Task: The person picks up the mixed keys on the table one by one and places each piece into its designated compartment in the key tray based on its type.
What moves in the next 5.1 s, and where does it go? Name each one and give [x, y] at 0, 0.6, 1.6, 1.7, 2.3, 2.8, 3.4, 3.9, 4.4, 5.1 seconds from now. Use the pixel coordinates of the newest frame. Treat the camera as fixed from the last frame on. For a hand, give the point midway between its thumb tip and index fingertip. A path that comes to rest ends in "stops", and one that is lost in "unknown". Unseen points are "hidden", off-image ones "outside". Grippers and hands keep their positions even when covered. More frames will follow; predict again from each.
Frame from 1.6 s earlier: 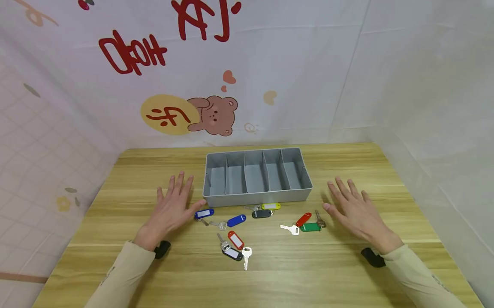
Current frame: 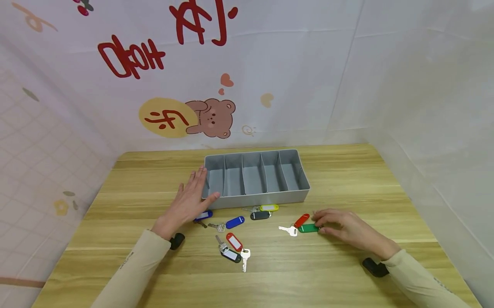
key with green tag: [311, 228] [312, 220] [316, 212] [315, 209] [312, 195] [305, 182] [295, 177] [290, 176] [289, 176] [294, 186]
right hand: [320, 232] [321, 227] [324, 211] [323, 208] [321, 192] [312, 178] [300, 171] [294, 170] stops

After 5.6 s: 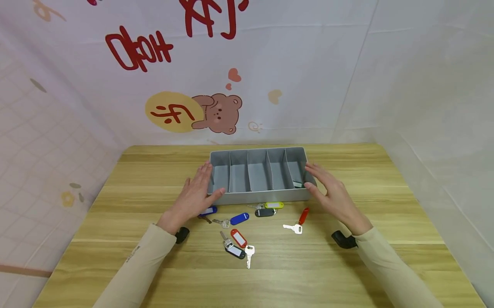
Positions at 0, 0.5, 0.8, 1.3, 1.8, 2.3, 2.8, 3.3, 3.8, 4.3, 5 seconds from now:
key with red tag: [299, 222] [299, 222] [299, 222] [299, 223] [298, 225] [298, 226] [300, 231] [302, 233] [303, 223] [301, 209] [295, 190]
right hand: [307, 177] [308, 196] [305, 208] [300, 220] [297, 223] [298, 226] [299, 227] [303, 226] [306, 221] [305, 211] [298, 194]

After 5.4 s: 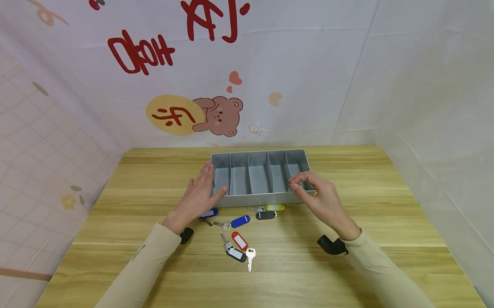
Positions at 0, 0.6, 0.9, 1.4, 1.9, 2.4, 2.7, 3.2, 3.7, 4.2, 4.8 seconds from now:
key with red tag: [291, 186] [285, 178] [281, 178] [280, 182] [278, 183] [276, 180] stops
right hand: [294, 187] [287, 174] [285, 172] [282, 175] [280, 176] [279, 172] [277, 175] [263, 204] [248, 228] [245, 242] [245, 249]

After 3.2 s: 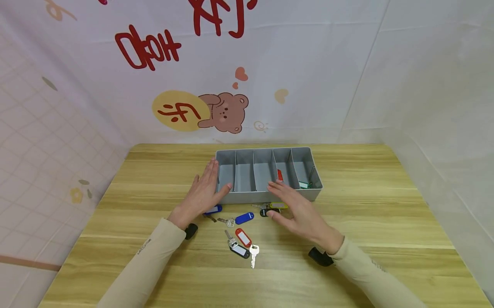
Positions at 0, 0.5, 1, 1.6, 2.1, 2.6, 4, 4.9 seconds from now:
key with red tag: [249, 245] [249, 245] [249, 245] [248, 245] [248, 246] [248, 245] [272, 232] [289, 208]
right hand: [268, 202] [252, 225] [248, 240] [249, 247] [249, 247] [251, 248] [274, 231] [293, 207]

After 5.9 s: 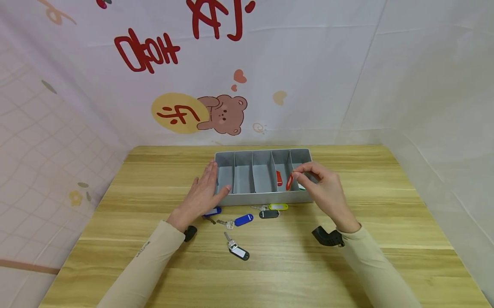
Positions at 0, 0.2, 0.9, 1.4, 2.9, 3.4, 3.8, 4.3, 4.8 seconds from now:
right hand: [295, 177] [293, 173] [286, 170] [284, 171] [311, 177] unknown

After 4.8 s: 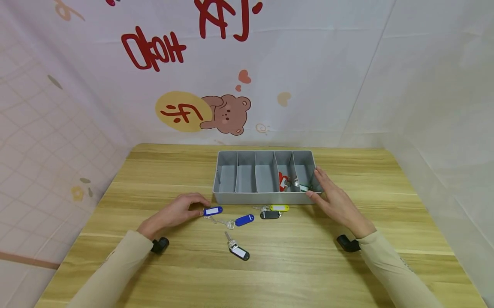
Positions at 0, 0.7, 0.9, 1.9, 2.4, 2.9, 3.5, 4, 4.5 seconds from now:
key with blue tag: [211, 212] [213, 213] [212, 213] [231, 201] [255, 187] [269, 176] [268, 176] [265, 186] [265, 186]
left hand: [206, 211] [205, 213] [206, 212] [229, 198] [254, 181] [270, 169] [270, 169] [267, 168] [262, 173]

